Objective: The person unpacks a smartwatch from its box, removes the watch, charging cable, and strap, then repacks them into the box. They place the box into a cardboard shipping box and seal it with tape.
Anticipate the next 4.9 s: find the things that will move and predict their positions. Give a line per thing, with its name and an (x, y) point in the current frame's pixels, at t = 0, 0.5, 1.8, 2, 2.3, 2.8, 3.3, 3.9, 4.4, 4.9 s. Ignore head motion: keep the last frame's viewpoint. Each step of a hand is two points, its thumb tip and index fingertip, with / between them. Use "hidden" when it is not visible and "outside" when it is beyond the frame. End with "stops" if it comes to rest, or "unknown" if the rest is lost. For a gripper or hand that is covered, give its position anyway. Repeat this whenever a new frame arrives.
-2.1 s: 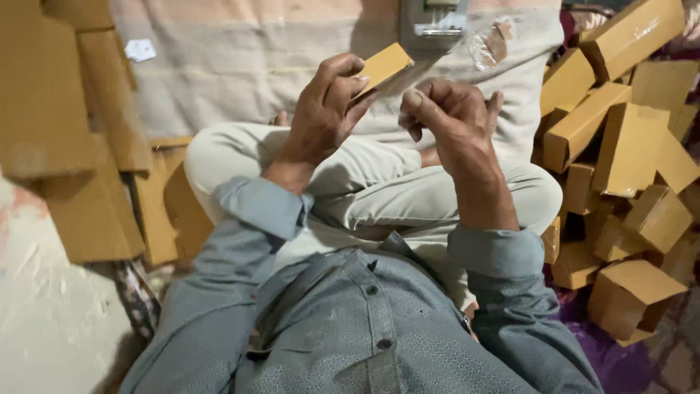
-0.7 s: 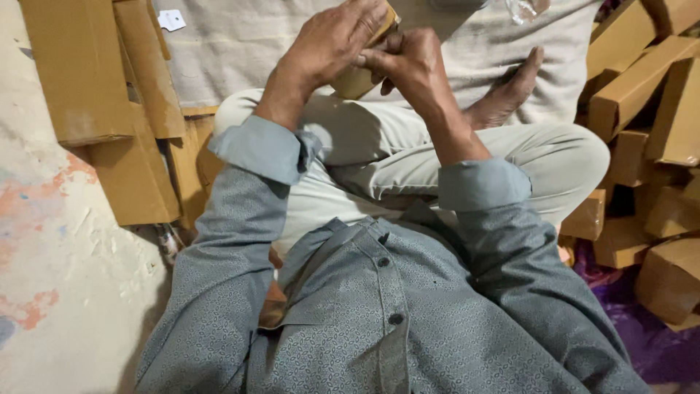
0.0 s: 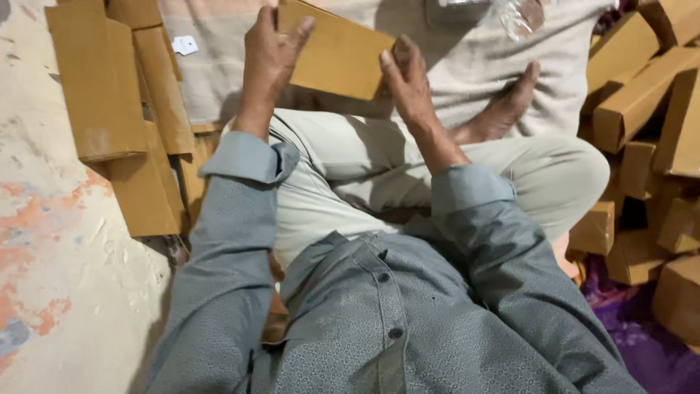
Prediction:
small brown cardboard shipping box: (337, 55) outside outside (324, 1) (319, 0) (314, 7) outside outside outside outside
left hand: (313, 22)/(291, 10) outside outside outside outside (315, 39)/outside (284, 1)/outside outside outside outside
right hand: (383, 57)/(400, 37) outside outside outside outside (331, 51)/outside outside outside outside outside

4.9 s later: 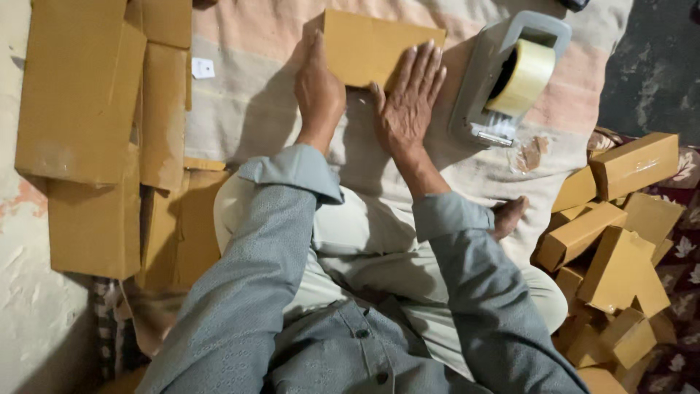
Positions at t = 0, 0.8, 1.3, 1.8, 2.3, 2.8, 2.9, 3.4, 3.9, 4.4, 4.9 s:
small brown cardboard shipping box: (381, 51) (392, 56) (390, 53) (386, 51) (385, 89) (381, 91) (384, 83) (380, 69) (372, 66) (371, 70) (379, 74)
left hand: (326, 62)/(316, 31) (384, 43)/(363, 5) (365, 29)/(352, 8) (371, 42)/(351, 5) (357, 128)/(358, 45) (375, 68)/(329, 51) (360, 36)/(318, 18) (337, 12)/(324, 21) (363, 28)/(340, 18) (356, 29)/(342, 26) (383, 107)/(363, 35)
right hand: (368, 82)/(407, 44) (406, 43)/(438, 10) (406, 38)/(439, 16) (398, 55)/(433, 25) (388, 126)/(408, 49) (423, 63)/(438, 70) (435, 41)/(448, 50) (430, 6)/(437, 30) (389, 48)/(427, 19) (383, 56)/(412, 23) (376, 119)/(410, 44)

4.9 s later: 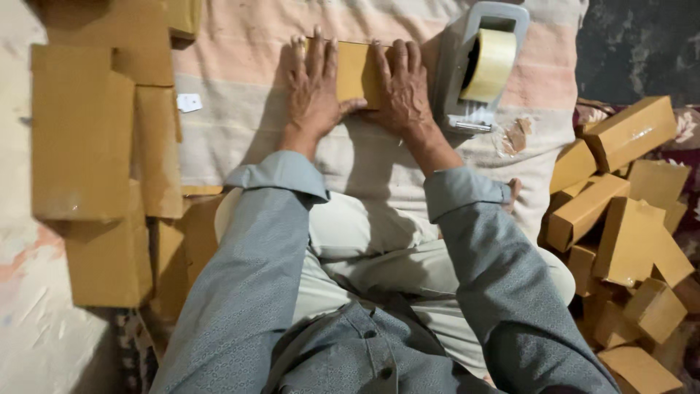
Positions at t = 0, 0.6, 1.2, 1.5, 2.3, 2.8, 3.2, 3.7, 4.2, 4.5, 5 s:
small brown cardboard shipping box: (352, 73) (364, 88) (348, 41) (359, 45) (541, 339) outside (669, 358) outside stops
left hand: (363, 105)/(333, 40) (330, 91)/(301, 41) (332, 24)/outside (316, 9)/(293, 15) (437, 262)/(420, 239) (380, 298)/(374, 291) (378, 282)/(370, 276) (374, 263)/(371, 258) (288, 124)/(288, 127) (303, 128)/(299, 131) (307, 135)/(302, 136)
right hand: (358, 117)/(378, 41) (392, 91)/(406, 69) (363, 33)/(404, 15) (414, 28)/(424, 15) (468, 252)/(465, 237) (675, 313)/(661, 300) (652, 315)/(634, 304) (605, 285)/(611, 275) (555, 249)/(555, 241) stops

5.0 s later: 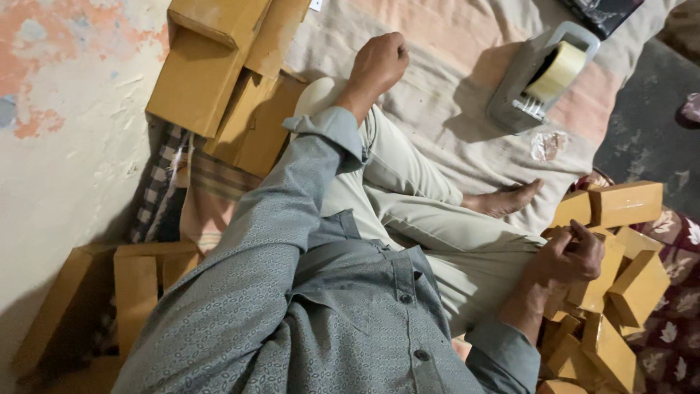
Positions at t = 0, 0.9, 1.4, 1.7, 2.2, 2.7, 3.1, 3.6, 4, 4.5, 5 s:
black printed smartwatch box lid: (604, 13) (604, 13) (604, 13) (604, 13) (604, 13) (604, 13) (604, 13) (604, 13) outside outside (475, 12)
white smartwatch box tray: hidden hidden hidden hidden hidden hidden hidden hidden hidden outside (492, 21)
left hand: (405, 52)/(399, 52) (388, 88)/(388, 88) (393, 91)/(390, 91) (393, 92)/(390, 91) (396, 97)/(390, 95) (387, 89)/(390, 89) (407, 95)/(405, 96) (456, 59)/(446, 48) (478, 60)/(468, 50) outside (466, 32)/(451, 36)
right hand: (568, 236)/(573, 226) (569, 235)/(571, 224) (569, 238)/(570, 227) (570, 240)/(571, 228) (570, 237)/(572, 226) (568, 227)/(568, 216) (547, 170)/(552, 160) (557, 24)/(561, 16) (576, 10)/outside outside (470, 68)/(468, 63)

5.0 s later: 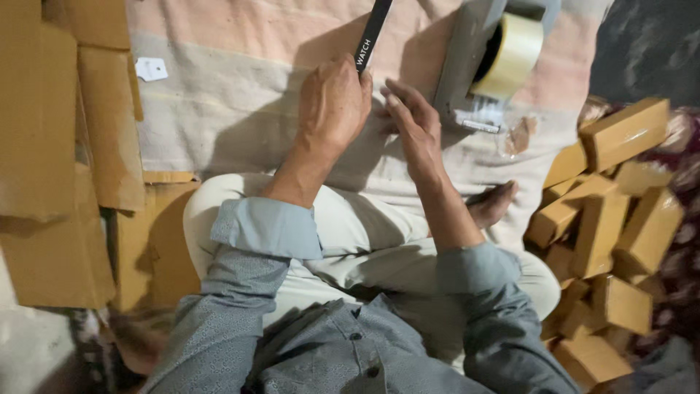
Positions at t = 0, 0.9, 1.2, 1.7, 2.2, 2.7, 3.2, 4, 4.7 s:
black printed smartwatch box lid: (372, 35) (328, 63) (309, 83) (294, 50) (307, 47) (216, 81) stops
white smartwatch box tray: (399, 45) (374, 83) (377, 91) (377, 77) (446, 69) (462, 69) (412, 57) (286, 72) (321, 92)
smartwatch body: hidden (360, 121) (367, 121) (341, 128) (341, 128) (341, 128) (341, 128) (347, 139) (405, 76)
white charging cable: hidden (381, 89) (386, 91) (365, 96) stops
white paper leaflet with QR codes: hidden (361, 69) (365, 74) (358, 115) stops
left hand: (370, 69)/(354, 76) (336, 59)/(320, 29) (302, 57)/(287, 32) (285, 47)/(273, 25) (327, 88)/(282, 12) (378, 97)/(374, 88) (282, 24)/(277, 35) (215, 24)/(216, 50) (306, 25)/(298, 43)
right hand: (393, 103)/(389, 85) (403, 101)/(397, 88) (403, 95)/(402, 78) (386, 105)/(401, 93) (452, 87)/(453, 77) (445, 95)/(450, 79) (448, 104)/(460, 91) (346, 153)/(350, 124) (466, 78)/(414, 61)

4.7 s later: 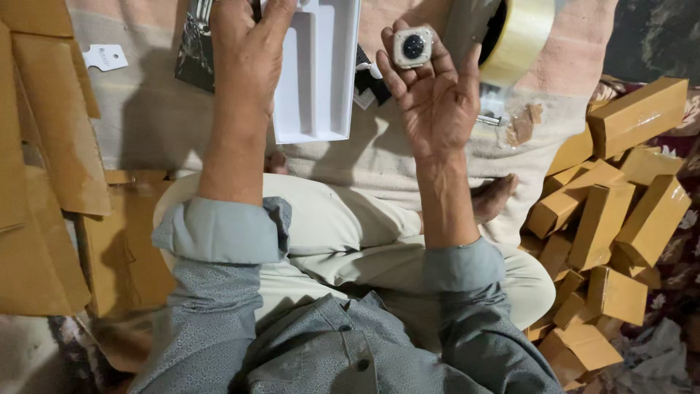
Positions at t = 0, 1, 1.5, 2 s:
smartwatch body: (412, 47) (438, 90) (407, 103) (458, 101)
right hand: (481, 50)/(423, 27) (502, 58)/(434, 52) (456, 54)/(398, 81) (504, 54)/(444, 102)

